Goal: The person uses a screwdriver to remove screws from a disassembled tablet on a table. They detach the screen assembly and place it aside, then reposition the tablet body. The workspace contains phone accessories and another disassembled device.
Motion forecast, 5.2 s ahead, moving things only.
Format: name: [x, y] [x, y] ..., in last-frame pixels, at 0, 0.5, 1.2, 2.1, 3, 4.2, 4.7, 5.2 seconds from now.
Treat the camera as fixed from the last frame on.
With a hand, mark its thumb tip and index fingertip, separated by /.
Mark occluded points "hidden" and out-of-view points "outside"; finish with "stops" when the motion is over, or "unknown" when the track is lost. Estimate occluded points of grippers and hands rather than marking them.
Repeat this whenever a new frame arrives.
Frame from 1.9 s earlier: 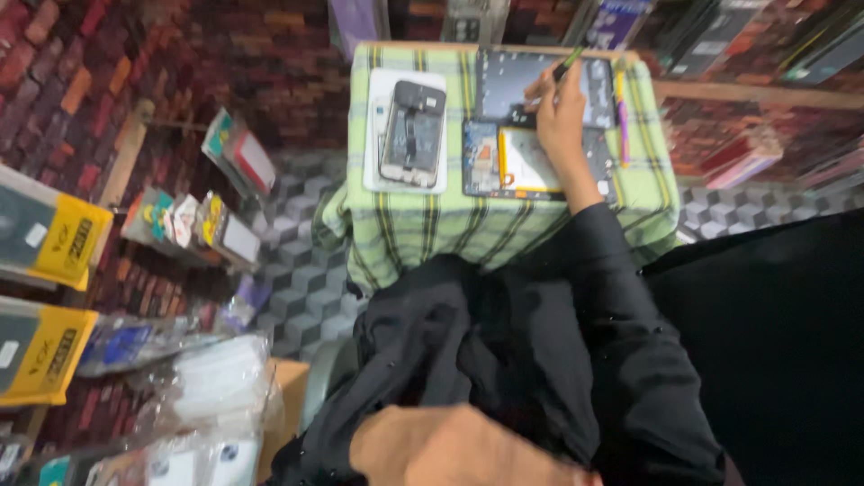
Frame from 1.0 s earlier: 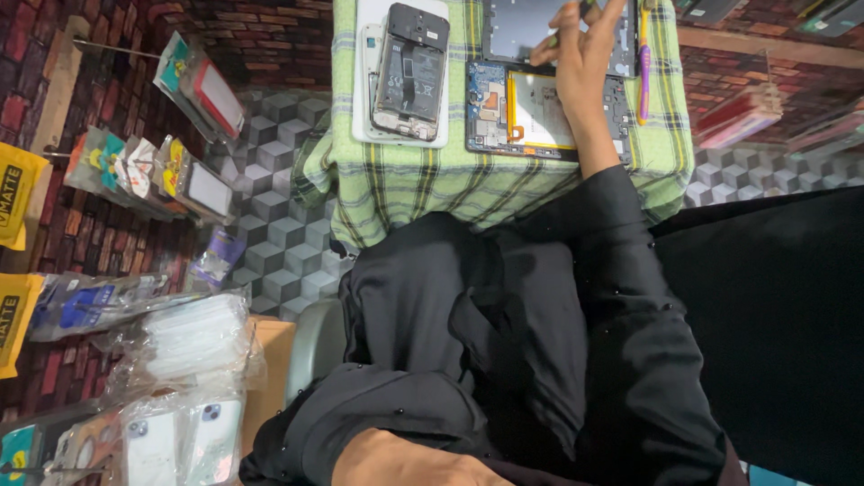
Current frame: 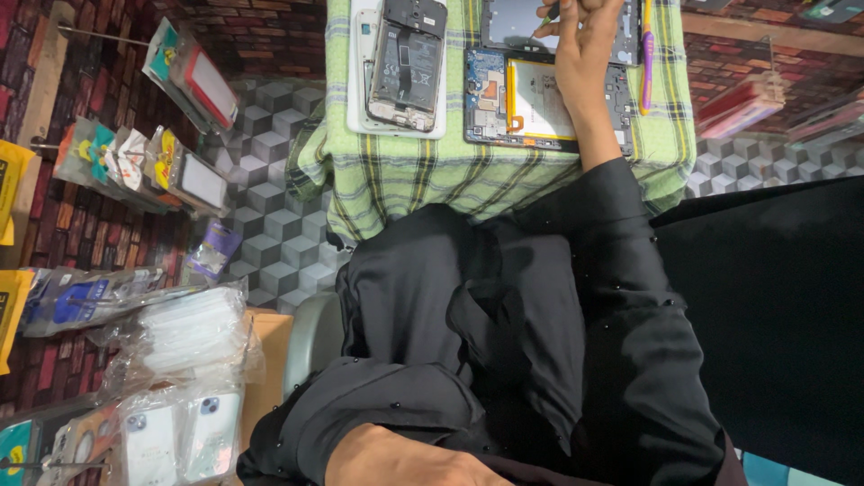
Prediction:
green and black screwdriver: [551, 20] outside outside outside [480, 49] stops
right hand: outside outside outside [517, 8]/outside [486, 66]/outside [474, 73]/outside stops

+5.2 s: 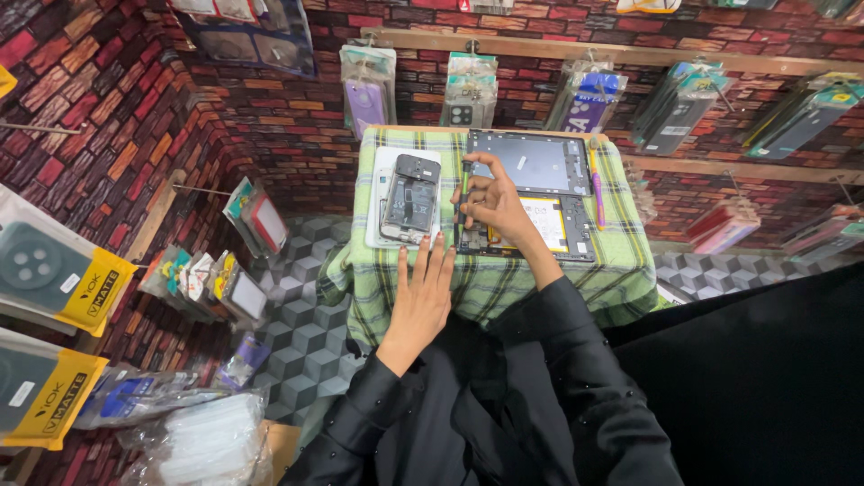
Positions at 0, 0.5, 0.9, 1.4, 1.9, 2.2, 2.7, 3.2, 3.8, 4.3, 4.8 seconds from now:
green and black screwdriver: [463, 193] [464, 194] [465, 193] [465, 194] [463, 194] [470, 196] [457, 212] [472, 214] [469, 208] [468, 221] [471, 216]
right hand: [462, 208]/[467, 158] [461, 207]/[466, 158] [464, 205]/[469, 157] [462, 206]/[468, 158] [462, 208]/[467, 158] [468, 213]/[477, 161] [451, 231]/[452, 190] [458, 220]/[491, 188] [459, 228]/[475, 186] [452, 235]/[471, 207] [464, 230]/[480, 196]

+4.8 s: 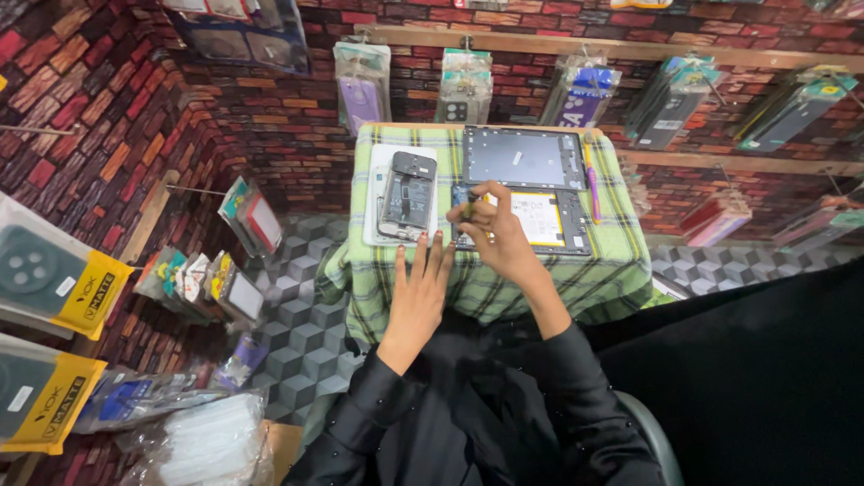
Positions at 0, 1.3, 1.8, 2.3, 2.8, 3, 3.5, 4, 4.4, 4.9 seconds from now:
green and black screwdriver: [467, 211] [544, 159] [539, 159] [533, 161] stops
opened dark smartphone: [408, 196] [408, 196] [426, 201] [418, 210] [427, 213] [426, 213] [420, 208] [420, 209] [409, 200] [398, 203]
left hand: [434, 286]/[449, 241] [431, 289]/[455, 243] [440, 289]/[454, 244] [433, 277]/[429, 233] [421, 264]/[424, 228] [425, 261]/[423, 225] [427, 258]/[425, 234] [429, 261]/[428, 241] [423, 262]/[426, 245] [416, 252]/[413, 229]
right hand: [460, 225]/[476, 191] [540, 166]/[577, 143] [530, 163]/[569, 141] [525, 164]/[564, 141] stops

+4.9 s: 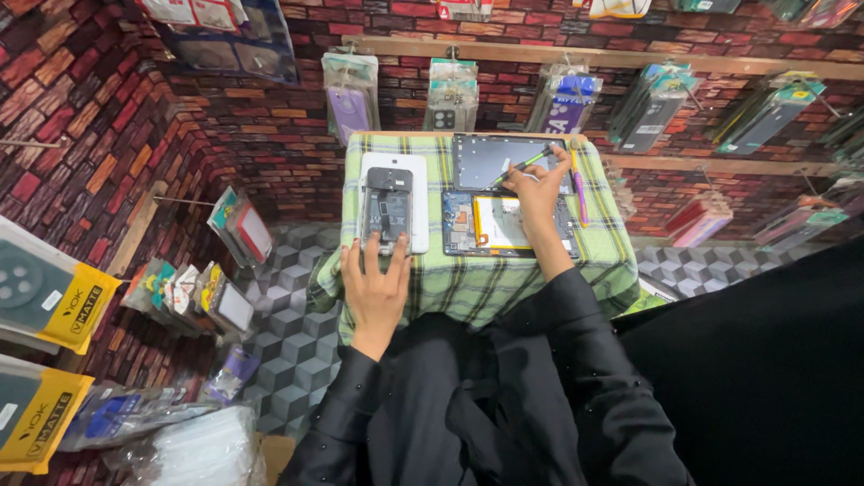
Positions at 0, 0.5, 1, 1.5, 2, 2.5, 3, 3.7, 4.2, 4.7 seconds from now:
green and black screwdriver: [520, 167] [525, 165] [527, 166] [495, 188] [511, 185] [502, 187] [542, 186] [607, 207] stops
left hand: [406, 259]/[403, 237] [410, 263]/[406, 230] [419, 267]/[417, 238] [448, 293]/[454, 266] [446, 293]/[454, 261] [445, 291]/[454, 258] [448, 293]/[453, 254] [448, 296]/[453, 256] [522, 280]/[526, 247] [566, 246]/[564, 221]
right hand: [511, 171]/[548, 149] [516, 170]/[554, 149] [518, 170]/[557, 149] [498, 191]/[520, 162] [503, 191]/[538, 164] [500, 190]/[535, 167] [543, 189]/[579, 170] [606, 212]/[642, 190] stops

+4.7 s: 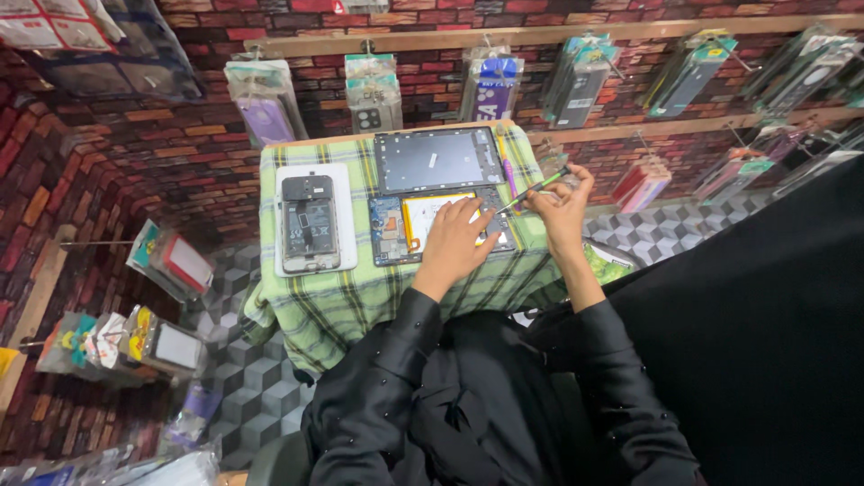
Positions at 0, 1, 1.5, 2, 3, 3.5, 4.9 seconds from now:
green and black screwdriver: [532, 190] [497, 189] [509, 183] [508, 175] [511, 179] [422, 148] [508, 148]
right hand: [532, 195]/[567, 168] [489, 193]/[502, 154] [500, 190]/[529, 153] [494, 183]/[520, 140] [494, 188]/[531, 147] [414, 155]/[447, 113] [490, 157]/[543, 129]

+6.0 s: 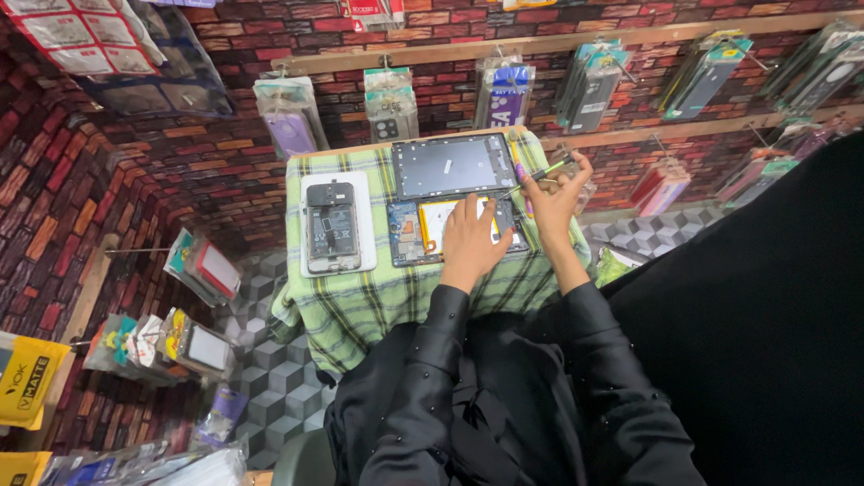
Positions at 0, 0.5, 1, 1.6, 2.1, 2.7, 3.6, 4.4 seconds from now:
green and black screwdriver: [537, 175] [536, 177] [535, 177] [535, 178] [538, 177] [539, 177] [539, 176] [519, 177]
right hand: [524, 179]/[570, 154] [524, 178]/[569, 154] [525, 179]/[569, 154] [525, 179]/[569, 155] [525, 177]/[569, 155] [526, 178]/[571, 156] [523, 178]/[571, 153] [505, 181]/[540, 152]

